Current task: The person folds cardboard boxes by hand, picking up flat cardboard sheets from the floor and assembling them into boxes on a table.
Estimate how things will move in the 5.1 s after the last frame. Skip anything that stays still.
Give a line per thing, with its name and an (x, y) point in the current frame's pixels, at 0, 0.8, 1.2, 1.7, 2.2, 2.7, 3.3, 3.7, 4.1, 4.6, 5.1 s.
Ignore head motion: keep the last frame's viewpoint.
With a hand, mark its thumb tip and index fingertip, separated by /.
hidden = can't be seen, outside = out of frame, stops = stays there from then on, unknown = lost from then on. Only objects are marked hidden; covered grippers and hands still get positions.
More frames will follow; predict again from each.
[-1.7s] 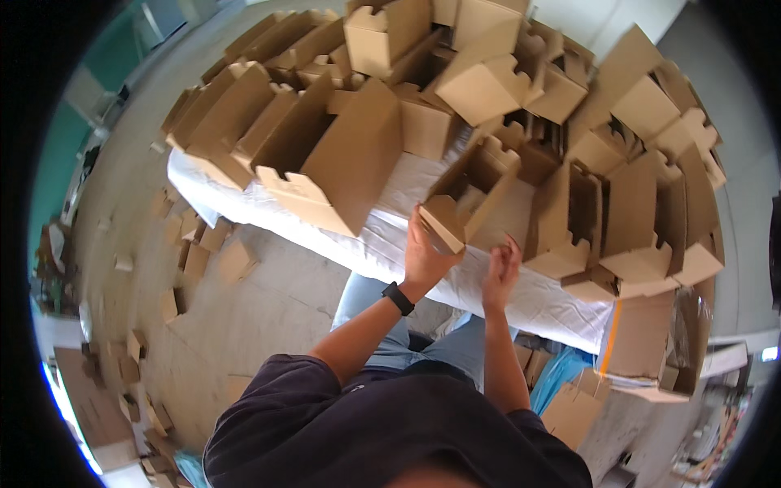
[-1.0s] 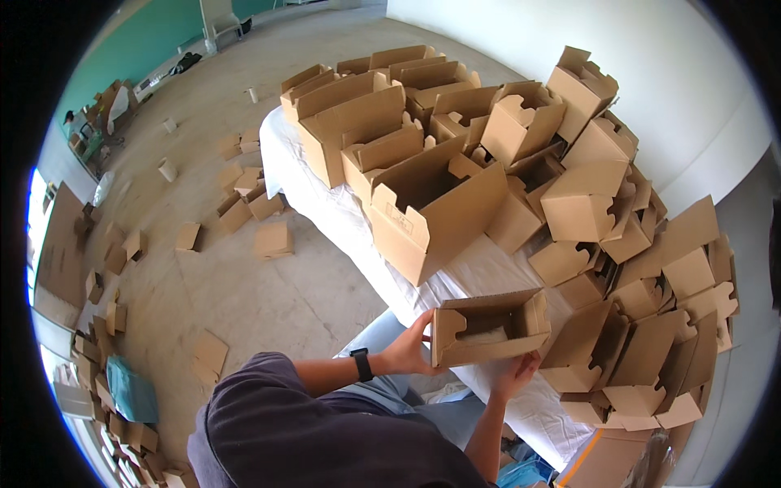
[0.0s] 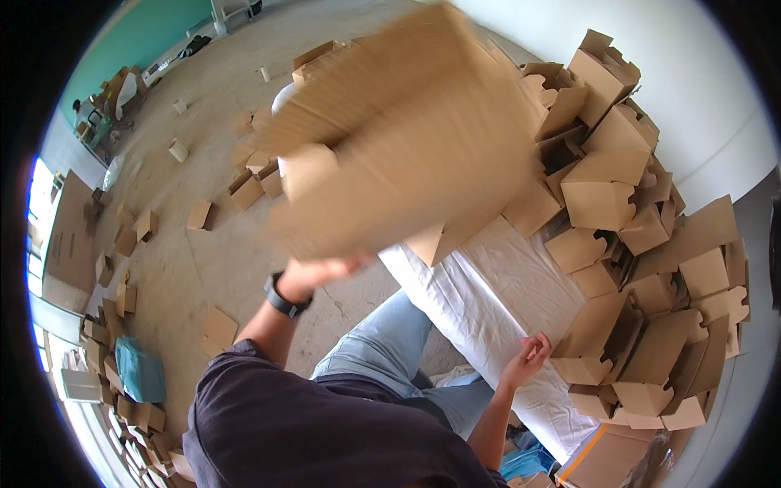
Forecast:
open brown cardboard box: (403, 140) (404, 74) (401, 75) (389, 57) (488, 129) (527, 260) (518, 256) (520, 248) (514, 241) stops
left hand: (359, 271)/(356, 222) (391, 107)/(356, 74) (389, 105)/(358, 76) (374, 88)/(347, 72) (411, 193)/(400, 137) (482, 302)/(463, 249) (455, 307)/(447, 272) (500, 281)/(500, 243) (500, 273)/(503, 241) (504, 289)/(516, 269) (507, 280)/(517, 261)
right hand: (533, 341)/(538, 334) (528, 340)/(534, 333) (527, 339)/(533, 333) (525, 340)/(533, 333) (521, 337)/(529, 331) (519, 333)/(528, 329) (470, 290)/(483, 277) (460, 323)/(468, 307) (455, 330)/(461, 314) (428, 456)/(427, 452) (393, 433)/(389, 430)

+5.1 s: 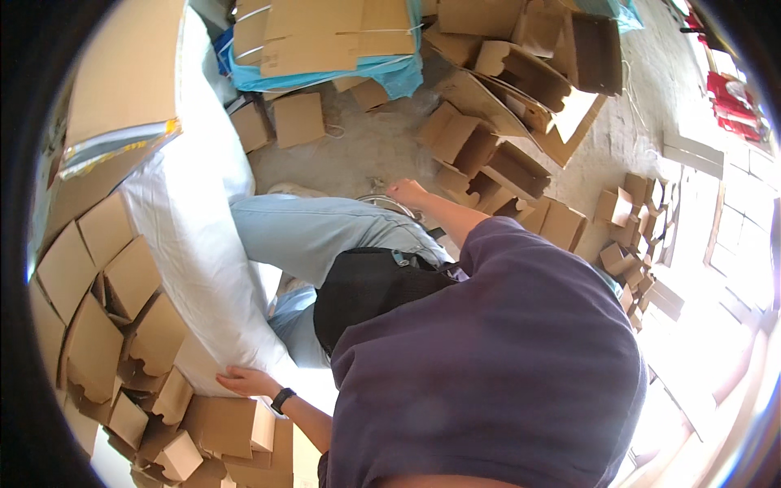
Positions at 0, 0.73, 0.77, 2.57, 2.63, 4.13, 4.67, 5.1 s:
brown cardboard box with tabbed flaps: (299, 120) (299, 120) (299, 120) (299, 120) (299, 120) (303, 271) (243, 305) (245, 294)
left hand: (226, 368)/(215, 375) (219, 372)/(212, 376) (219, 373)/(212, 376) (234, 381)/(222, 385) (235, 383)/(224, 387) (284, 444)/(233, 410) (253, 397)/(246, 398) (256, 387)/(240, 410)
right hand: (388, 195)/(390, 194) (439, 179)/(436, 165) (438, 178)/(435, 164) (347, 141)/(355, 144) (342, 146)/(353, 144) (217, 297)/(230, 305) (185, 362)/(180, 355) (239, 374)/(212, 394)

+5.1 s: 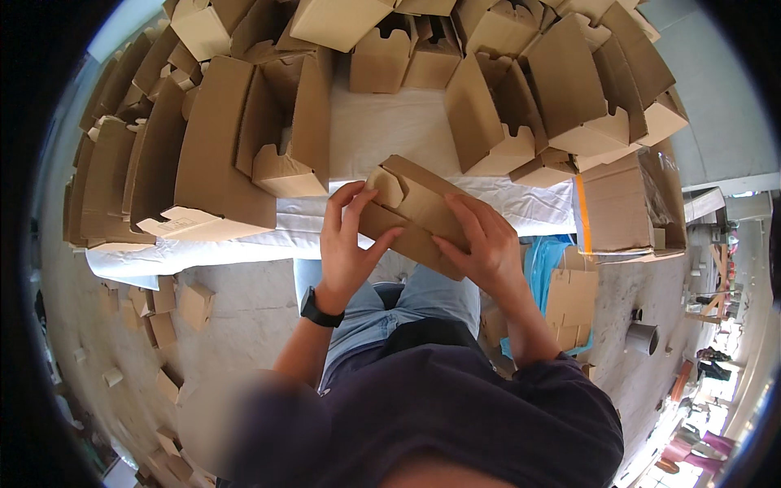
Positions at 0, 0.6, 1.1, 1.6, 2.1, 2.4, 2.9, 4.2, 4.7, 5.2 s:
brown cardboard box with tabbed flaps: (417, 216) (423, 209) (399, 225) (399, 231) (418, 247) (426, 250) (403, 238) (386, 144) (381, 148) (387, 155)
left hand: (393, 230)/(372, 191) (375, 259)/(347, 238) (355, 247)/(335, 196) (335, 300)/(342, 270) (370, 347)/(362, 259) (392, 308)/(370, 257) (353, 258)/(340, 238) (386, 226)/(361, 176) (387, 217)/(371, 174) (382, 220)/(366, 191)
right hand: (444, 238)/(453, 196) (476, 186)/(479, 179) (461, 219)/(458, 205) (490, 275)/(489, 245) (488, 253)/(492, 234) (496, 249)/(495, 233) (480, 241)/(484, 219) (496, 162)/(479, 130) (469, 184)/(464, 147) (446, 199)/(457, 177)

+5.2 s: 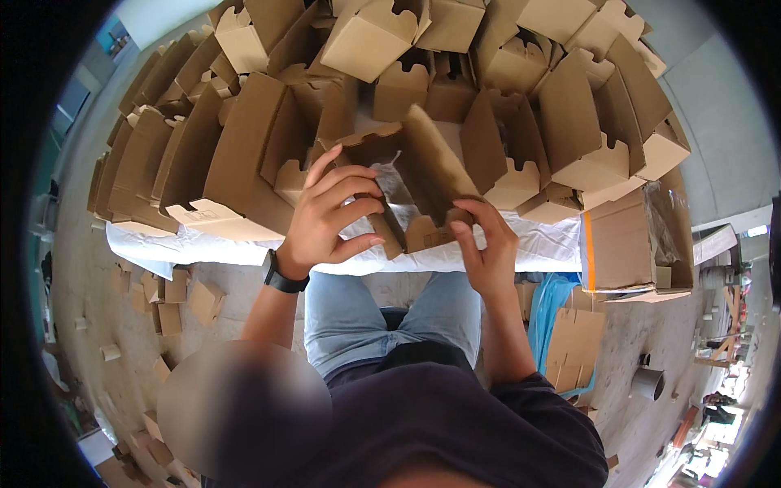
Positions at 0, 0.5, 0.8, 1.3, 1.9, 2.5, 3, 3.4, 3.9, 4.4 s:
brown cardboard box with tabbed flaps: (405, 183) (416, 195) (427, 176) (406, 169) (409, 180) (426, 164) (410, 145) (409, 149) (411, 149) (420, 146)
left hand: (386, 237)/(375, 209) (366, 236)/(363, 211) (405, 267)/(361, 180) (386, 211)/(367, 171) (402, 281)/(346, 188) (397, 203)/(379, 151) (371, 173)/(372, 163) (385, 184)/(369, 146) (381, 191)/(364, 149) (377, 185)/(363, 147)
right hand: (449, 225)/(461, 205) (461, 248)/(476, 232) (470, 228)/(487, 195) (444, 211)/(467, 165) (462, 228)/(465, 221) (483, 159)/(491, 139) (482, 192)/(479, 158) (440, 220)/(453, 184) (472, 192)/(485, 167) (474, 192)/(476, 169)

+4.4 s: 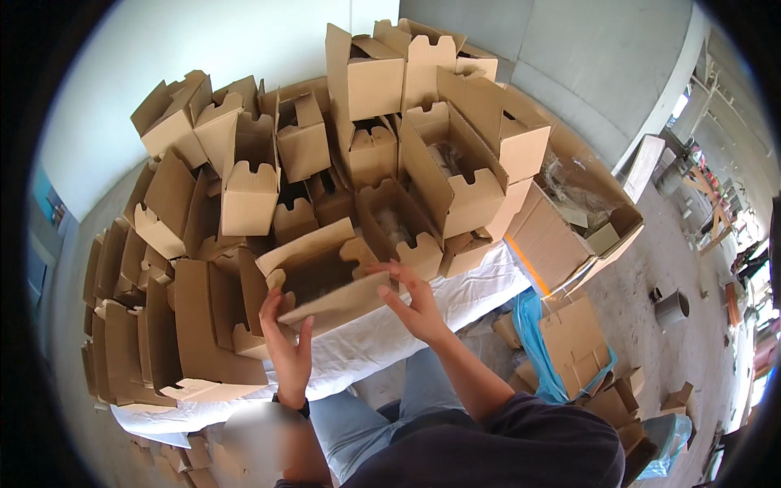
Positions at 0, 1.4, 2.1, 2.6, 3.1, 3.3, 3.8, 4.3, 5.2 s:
brown cardboard box with tabbed flaps: (323, 274) (336, 276) (308, 267) (316, 260) (316, 240) (329, 278) (335, 277) (331, 288) (322, 290)
left hand: (308, 319)/(282, 296) (317, 329)/(311, 298) (251, 271)/(268, 268) (271, 293)/(290, 279) (279, 289)/(299, 279) (270, 292)/(286, 280) (280, 293)/(282, 278) (319, 335)/(335, 322) (329, 326)/(297, 300)
right hand: (383, 289)/(376, 268) (402, 296)/(396, 275) (389, 303)/(392, 252) (362, 309)/(379, 238) (364, 304)/(373, 239) (391, 303)/(399, 233) (374, 310)/(399, 240) (339, 301)/(351, 251) (336, 306)/(325, 277)

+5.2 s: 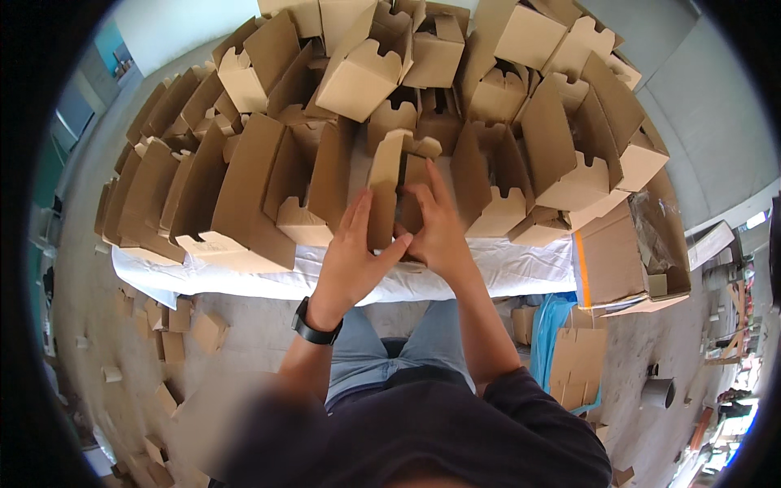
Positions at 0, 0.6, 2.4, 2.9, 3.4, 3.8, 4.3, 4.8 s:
brown cardboard box with tabbed flaps: (400, 195) (401, 194) (414, 210) (416, 210) (420, 207) (403, 206) (398, 206) (395, 209)
left hand: (394, 234)/(370, 195) (353, 225)/(356, 184) (410, 231)/(394, 196) (415, 238)/(400, 193) (397, 230)/(401, 190) (371, 234)/(379, 198) (368, 239)/(359, 204) (380, 266)/(374, 226)
right hand: (405, 218)/(408, 185) (447, 209)/(452, 171) (405, 197)/(413, 178) (409, 200)/(407, 178) (441, 219)/(441, 191) (415, 219)/(423, 189) (411, 223)/(420, 191) (411, 223)/(419, 195)

